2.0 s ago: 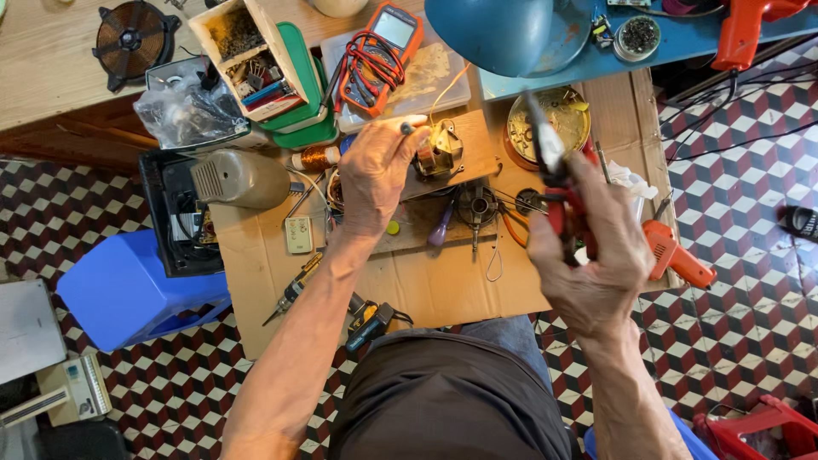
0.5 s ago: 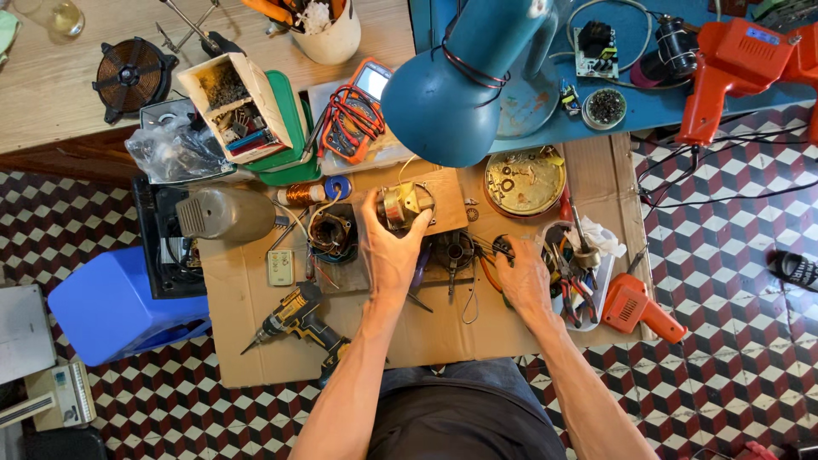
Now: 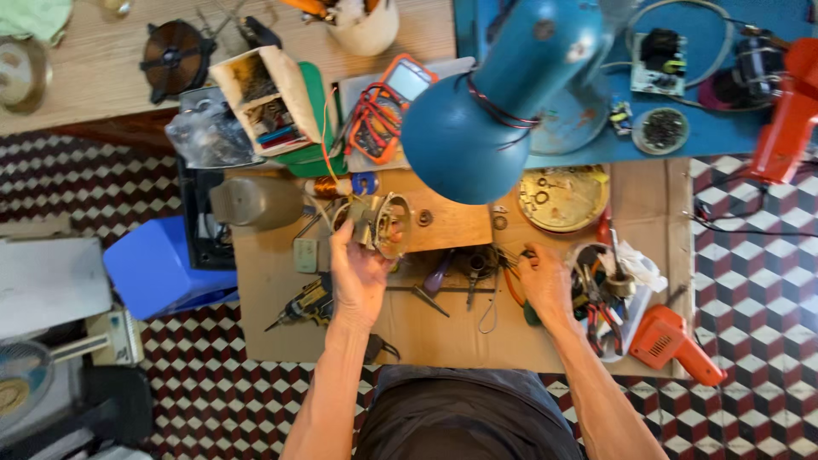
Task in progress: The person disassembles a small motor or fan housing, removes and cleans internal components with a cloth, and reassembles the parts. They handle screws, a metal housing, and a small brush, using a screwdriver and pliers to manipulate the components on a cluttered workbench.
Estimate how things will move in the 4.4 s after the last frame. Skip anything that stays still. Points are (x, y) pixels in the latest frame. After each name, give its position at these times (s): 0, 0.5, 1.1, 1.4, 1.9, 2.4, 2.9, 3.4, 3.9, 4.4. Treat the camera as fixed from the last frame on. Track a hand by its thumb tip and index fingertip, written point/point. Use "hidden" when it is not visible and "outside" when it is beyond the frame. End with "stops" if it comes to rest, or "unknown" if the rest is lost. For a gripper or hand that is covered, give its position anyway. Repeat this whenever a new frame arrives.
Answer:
round metal motor housing: (380, 225) (377, 226) (369, 225) (381, 222) (394, 211) (393, 211) (374, 215) stops
small metal bushing: (424, 218) (424, 218) (416, 226) (451, 230) (459, 239) (452, 242) (467, 257) (473, 252) (476, 254) (493, 259)
left hand: (345, 223)/(372, 209) (346, 228)/(388, 220) (344, 232)/(397, 229) (359, 233)/(411, 232) (375, 232)/(421, 238) (369, 231)/(420, 243) (442, 260)/(455, 244) (461, 265)/(465, 247) (460, 265)/(465, 252) (470, 260)/(489, 255)
right hand: (523, 257)/(528, 244) (520, 242)/(526, 231) (412, 238)/(413, 215) (440, 241)/(449, 223) (454, 252)/(461, 232) (459, 244)/(454, 237) (481, 259)/(464, 254) (483, 262)/(478, 251) (483, 263)/(484, 252) (506, 260)/(504, 256)

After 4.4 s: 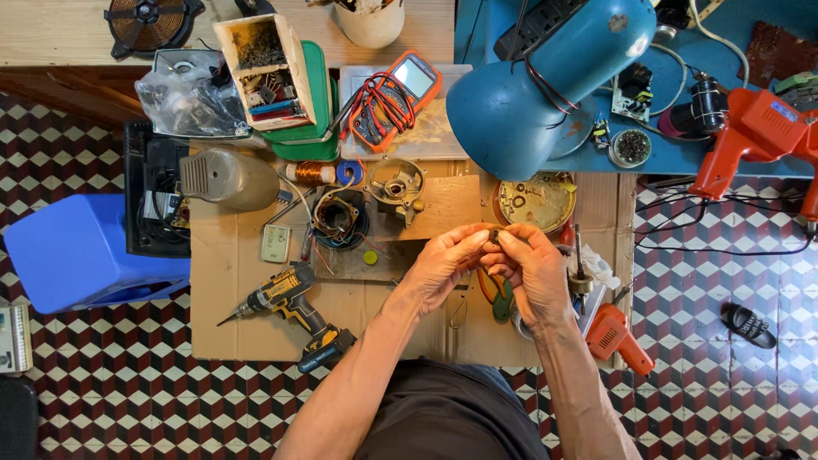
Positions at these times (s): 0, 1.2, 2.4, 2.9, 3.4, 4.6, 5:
small metal bushing: (495, 235) (479, 229) hidden hidden hidden hidden hidden
left hand: (478, 233)/(493, 230) (466, 228)/(483, 218) (462, 251)/(470, 246) (420, 264)/(425, 260) (414, 263)/(415, 253) (396, 295)/(406, 291) (420, 291)/(428, 287)
right hand: (509, 235)/(506, 232) (534, 237)/(531, 224) (533, 224)/(542, 215) (545, 215)/(553, 198) (527, 252)/(532, 239) (522, 225)/(522, 223) (498, 237)/(499, 226)

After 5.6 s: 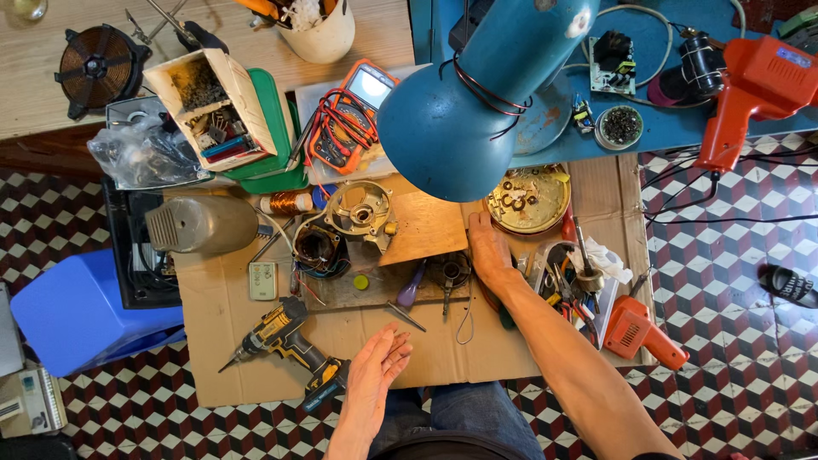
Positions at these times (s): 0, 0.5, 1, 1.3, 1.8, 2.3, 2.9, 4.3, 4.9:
thin metal retaining ring: (477, 262) (485, 286) (481, 290) (475, 285) (445, 283) (380, 318) (460, 306) (480, 320) (514, 310)
left hand: (384, 334)/(397, 328) (458, 289)/(480, 282) (462, 285)/(477, 287) (459, 279)/(472, 276) (430, 285)/(440, 276) (366, 322)/(377, 313) (441, 299)/(454, 306) (478, 301)/(477, 318) (506, 302)/(508, 310)
right hand: (480, 239)/(474, 226) (493, 308)/(497, 297) (580, 304)/(597, 286) (618, 271)/(619, 260) (589, 271)/(597, 256) (416, 330)/(408, 323) (472, 310)/(463, 302) (495, 324)/(487, 316) (523, 320)/(514, 311)

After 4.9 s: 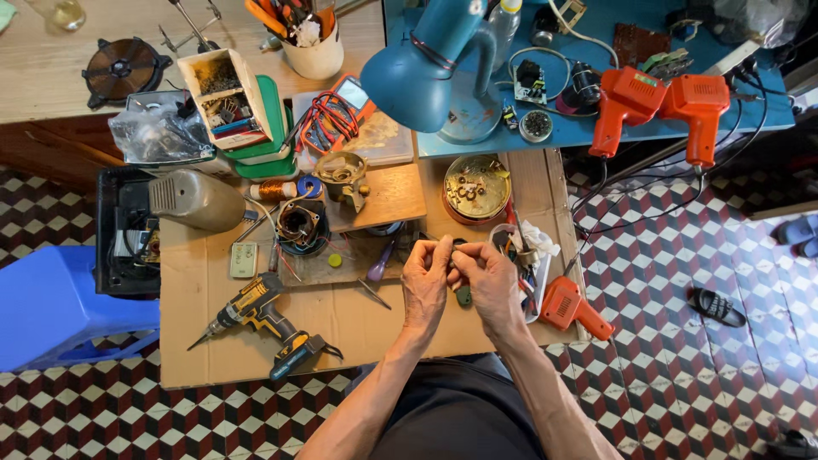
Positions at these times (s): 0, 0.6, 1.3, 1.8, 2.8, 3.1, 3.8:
thin metal retaining ring: (451, 254) (467, 245) (432, 215) (415, 217) (410, 224) (408, 224) (421, 211)
left hand: (443, 241)/(447, 255) (454, 247)/(458, 238) (421, 218)/(427, 213) (407, 221)/(411, 216) (400, 226)/(405, 223) (401, 228)/(405, 225) (411, 213)/(415, 210)
right hand: (456, 254)/(451, 252) (486, 268)/(479, 248) (468, 197)/(466, 201) (479, 186)/(479, 177) (480, 181)/(482, 182) (479, 185)/(477, 181) (471, 188)/(474, 186)

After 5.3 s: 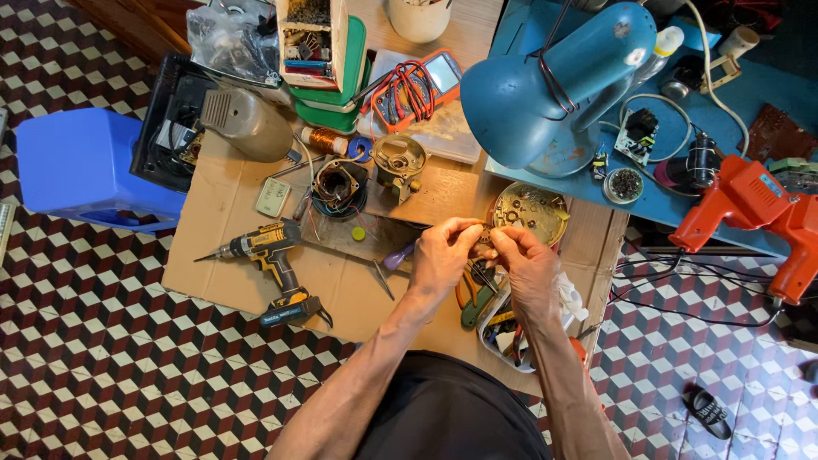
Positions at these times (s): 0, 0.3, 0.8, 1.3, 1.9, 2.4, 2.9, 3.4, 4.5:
thin metal retaining ring: (487, 236) (492, 233) (494, 238) (503, 242) (497, 241) (474, 269) (421, 274) (411, 283) (462, 244)
left hand: (479, 228)/(481, 224) (483, 223)/(487, 221) (487, 229)/(491, 226) (494, 231)/(498, 233) (488, 238)/(493, 229) (467, 265)/(472, 260) (413, 269)/(418, 266) (403, 280)/(407, 277) (452, 241)/(458, 237)
right hand: (499, 233)/(492, 229) (505, 235)/(499, 232) (508, 238)/(503, 235) (521, 244)/(512, 243) (524, 247)/(523, 240) (537, 250)/(540, 247) (563, 227)/(566, 219) (555, 215)/(567, 206) (545, 226)/(548, 219)

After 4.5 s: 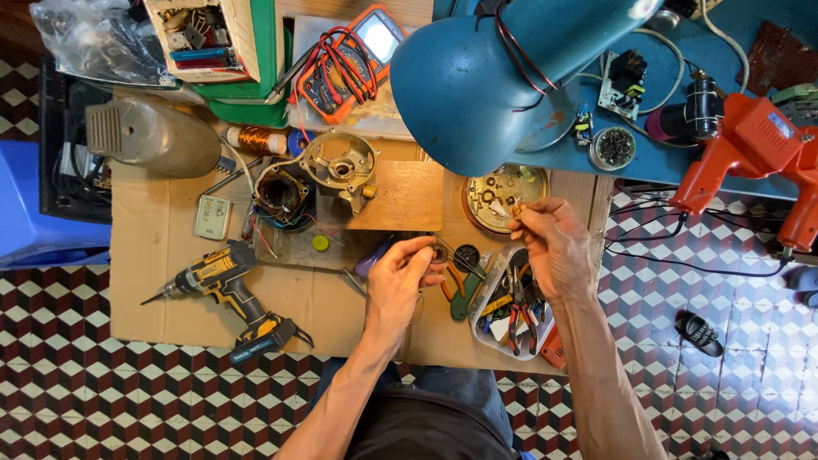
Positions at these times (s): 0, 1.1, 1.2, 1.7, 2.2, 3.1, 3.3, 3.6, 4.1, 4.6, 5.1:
thin metal retaining ring: (438, 253) (458, 246) (461, 243) (472, 244) (475, 238) (483, 232) (488, 237) (485, 237) (483, 240) (490, 241) (505, 271)
left hand: (426, 253)/(433, 243) (447, 240)/(458, 231) (451, 236)/(458, 223) (460, 237)/(468, 226) (463, 240)/(468, 231) (472, 234)/(480, 218) (480, 244)/(479, 226) (470, 238)/(481, 225) (469, 243)/(476, 229) (476, 247)/(480, 234) (492, 270)/(499, 266)
right hand: (531, 216)/(533, 206) (470, 239)/(466, 234) (476, 235)/(469, 231) (486, 231)/(479, 227) (492, 229)/(485, 223) (501, 227)/(494, 222) (507, 230)/(501, 224) (502, 231)/(494, 227) (501, 233)/(493, 229) (507, 235)/(499, 230) (523, 270)/(518, 267)

